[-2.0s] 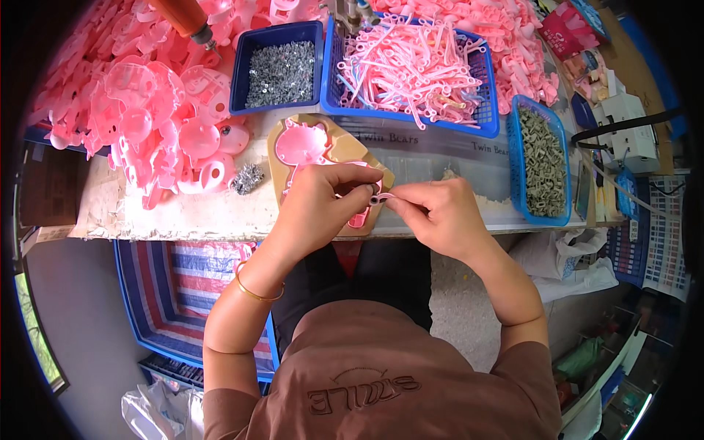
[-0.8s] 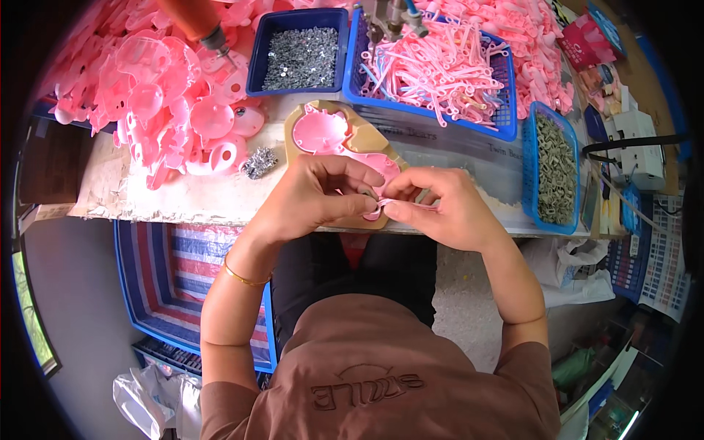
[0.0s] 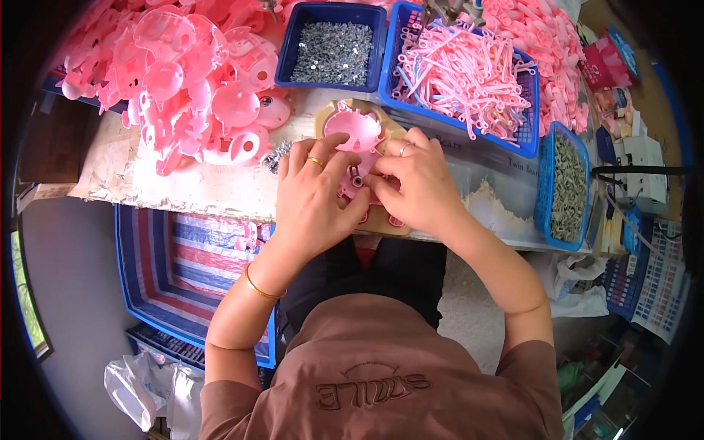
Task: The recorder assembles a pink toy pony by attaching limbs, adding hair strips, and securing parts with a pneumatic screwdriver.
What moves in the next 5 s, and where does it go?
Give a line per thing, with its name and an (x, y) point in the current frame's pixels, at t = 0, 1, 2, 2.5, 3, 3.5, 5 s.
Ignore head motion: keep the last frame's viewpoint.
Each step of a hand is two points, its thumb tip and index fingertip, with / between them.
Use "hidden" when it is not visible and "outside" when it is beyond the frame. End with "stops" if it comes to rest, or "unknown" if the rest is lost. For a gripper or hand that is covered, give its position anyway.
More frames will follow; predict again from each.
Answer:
pink plastic link strip: (365, 179) (383, 174) (384, 175) (389, 177) (394, 179) stops
orange electric screwdriver: (246, 7) (246, 7) (246, 7) (246, 7) outside (381, 5) (481, 75)
left hand: (357, 190)/(354, 165) (354, 178)/(348, 168) (352, 179)/(350, 166) (359, 179)/(353, 157) (324, 79)/(314, 75) (337, 61)/(333, 63) (393, 194)/(398, 158)
right hand: (373, 182)/(375, 178) (403, 165)/(403, 156) (409, 189)/(410, 184) (373, 132)/(371, 119) outside outside (419, 132)/(403, 91)

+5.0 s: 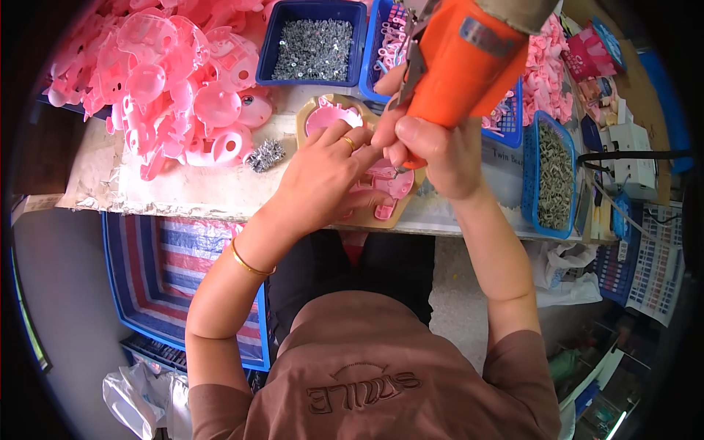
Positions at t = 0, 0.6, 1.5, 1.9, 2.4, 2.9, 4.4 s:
orange electric screwdriver: (462, 66) (458, 71) (458, 72) (456, 77) (452, 81) (371, 24) outside
metal pneumatic screwdriver with blue hose: (431, 17) (431, 17) (431, 17) (431, 17) (431, 17) (431, 17) (399, 92)
left hand: (377, 188)/(381, 151) (370, 175)/(368, 167) (372, 174)/(368, 168) (370, 174)/(370, 165) (368, 174)/(367, 162) (351, 175)/(342, 143) (352, 196)/(339, 156)
right hand: (400, 122)/(382, 82) (398, 116)/(388, 90) (396, 114)/(387, 91) (387, 122)/(383, 99) (388, 129)/(388, 100) (365, 88)/(371, 45) outside

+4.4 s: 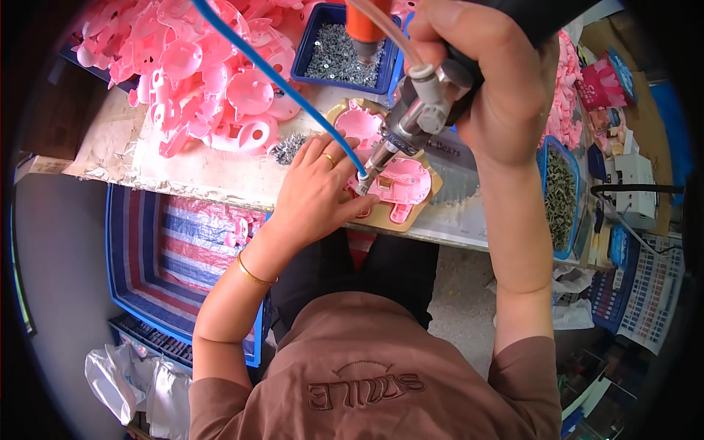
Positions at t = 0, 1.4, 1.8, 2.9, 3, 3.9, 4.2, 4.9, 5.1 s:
pink pony body half: (385, 174) (395, 158) (350, 164) (293, 168) (283, 163) (270, 176) (286, 178) (343, 186) (347, 182)
pink plastic link strip: (396, 178) (398, 161) hidden hidden hidden hidden hidden hidden hidden
metal pneumatic screwdriver with blue hose: (429, 104) (533, 58) (510, 23) stops
left hand: (369, 198)/(362, 159) (373, 200)/(373, 192) (336, 213)/(334, 167) (271, 212)/(289, 195) (258, 210)/(264, 200) (265, 213)/(287, 178) (306, 214)/(305, 178) (301, 202)/(309, 176) (302, 204)/(308, 178)

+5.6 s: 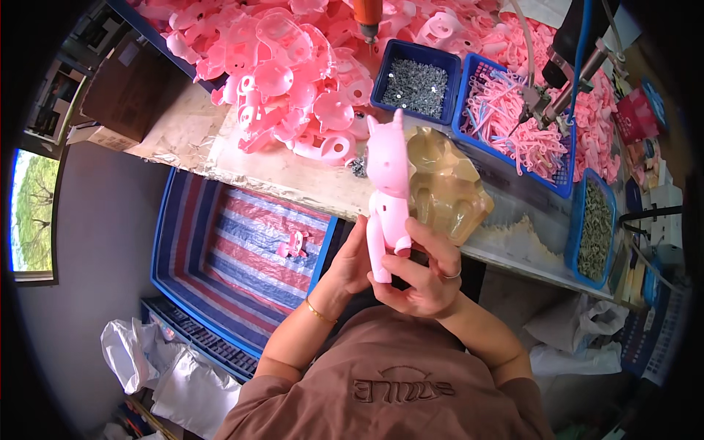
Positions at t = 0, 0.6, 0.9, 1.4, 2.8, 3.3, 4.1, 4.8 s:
pink pony body half: (388, 195) (370, 194) (368, 194) (361, 196) (391, 198) (417, 240) (432, 246) (418, 241)
pink plastic link strip: hidden hidden hidden hidden (414, 193) (436, 238) (450, 245) hidden
left hand: (354, 214)/(401, 207) (346, 202)/(381, 190) (343, 201)/(381, 190) (344, 204)/(378, 189) (367, 240)/(384, 203) (408, 269)/(428, 251) (428, 274)/(448, 254) (413, 280)/(433, 243)
right hand: (376, 272)/(387, 258) (370, 273)/(367, 269) (368, 275)/(365, 268) (363, 275)/(358, 269) (402, 255)/(402, 232) (456, 254)/(458, 213) unknown

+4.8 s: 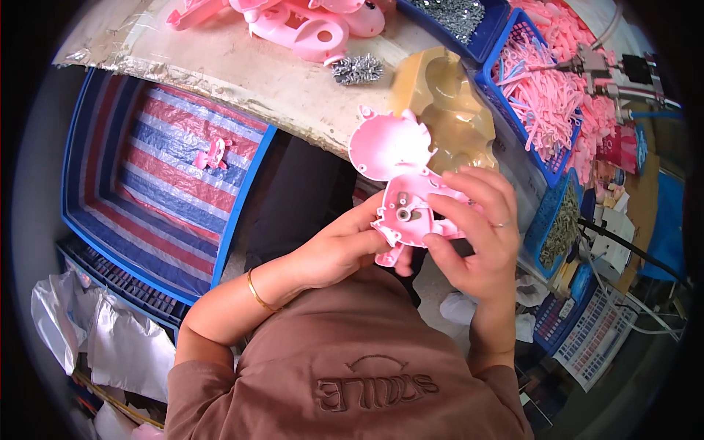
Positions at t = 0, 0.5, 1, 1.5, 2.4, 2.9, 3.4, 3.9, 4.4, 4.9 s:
left hand: (395, 244)/(420, 197) (376, 190)/(412, 204) (364, 181)/(408, 201) (371, 184)/(405, 218) (375, 219)/(407, 202) (372, 213)/(406, 202) (373, 209)/(400, 203) (368, 204)/(394, 200) (371, 208)/(399, 189) (369, 205)/(397, 186)
right hand: (437, 230)/(442, 194) (416, 245)/(403, 190) (414, 249)/(415, 200) (415, 249)/(411, 202) (427, 242)/(422, 191) (426, 239)/(433, 201) (420, 256)/(428, 202) (421, 215)/(420, 199) (421, 206)/(424, 195) (422, 208)/(430, 188)

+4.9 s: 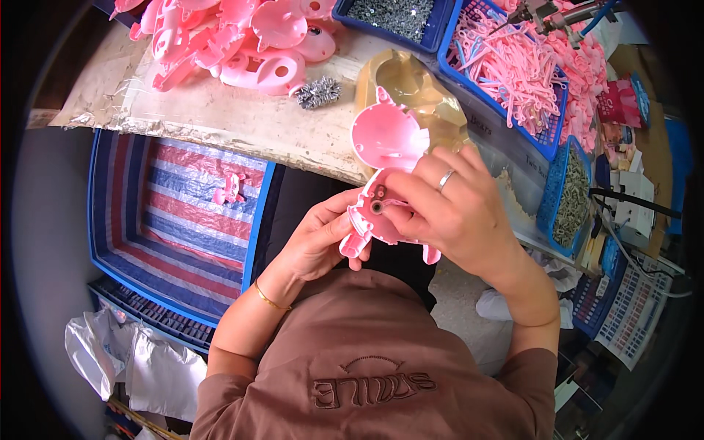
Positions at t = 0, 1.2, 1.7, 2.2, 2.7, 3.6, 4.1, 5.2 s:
pink pony body half: (388, 185) (377, 171) (373, 172) (375, 169) (377, 176) (377, 187) (375, 188) (371, 186)
pink plastic link strip: hidden hidden hidden hidden (397, 172) (382, 171) (386, 170) hidden
left hand: (348, 213)/(379, 191) (377, 233)/(374, 179) (379, 232)/(368, 177) (382, 228)/(362, 185) (385, 224)/(370, 171) (349, 211)/(343, 163) (361, 220)/(353, 164) (286, 152)/(353, 139)
right hand: (399, 207)/(398, 186) (392, 206)/(388, 183) (382, 207)/(386, 187) (377, 206)/(387, 190) (387, 230)/(412, 217) (411, 234)/(430, 201) (410, 234)/(430, 204) (448, 229)/(455, 210)

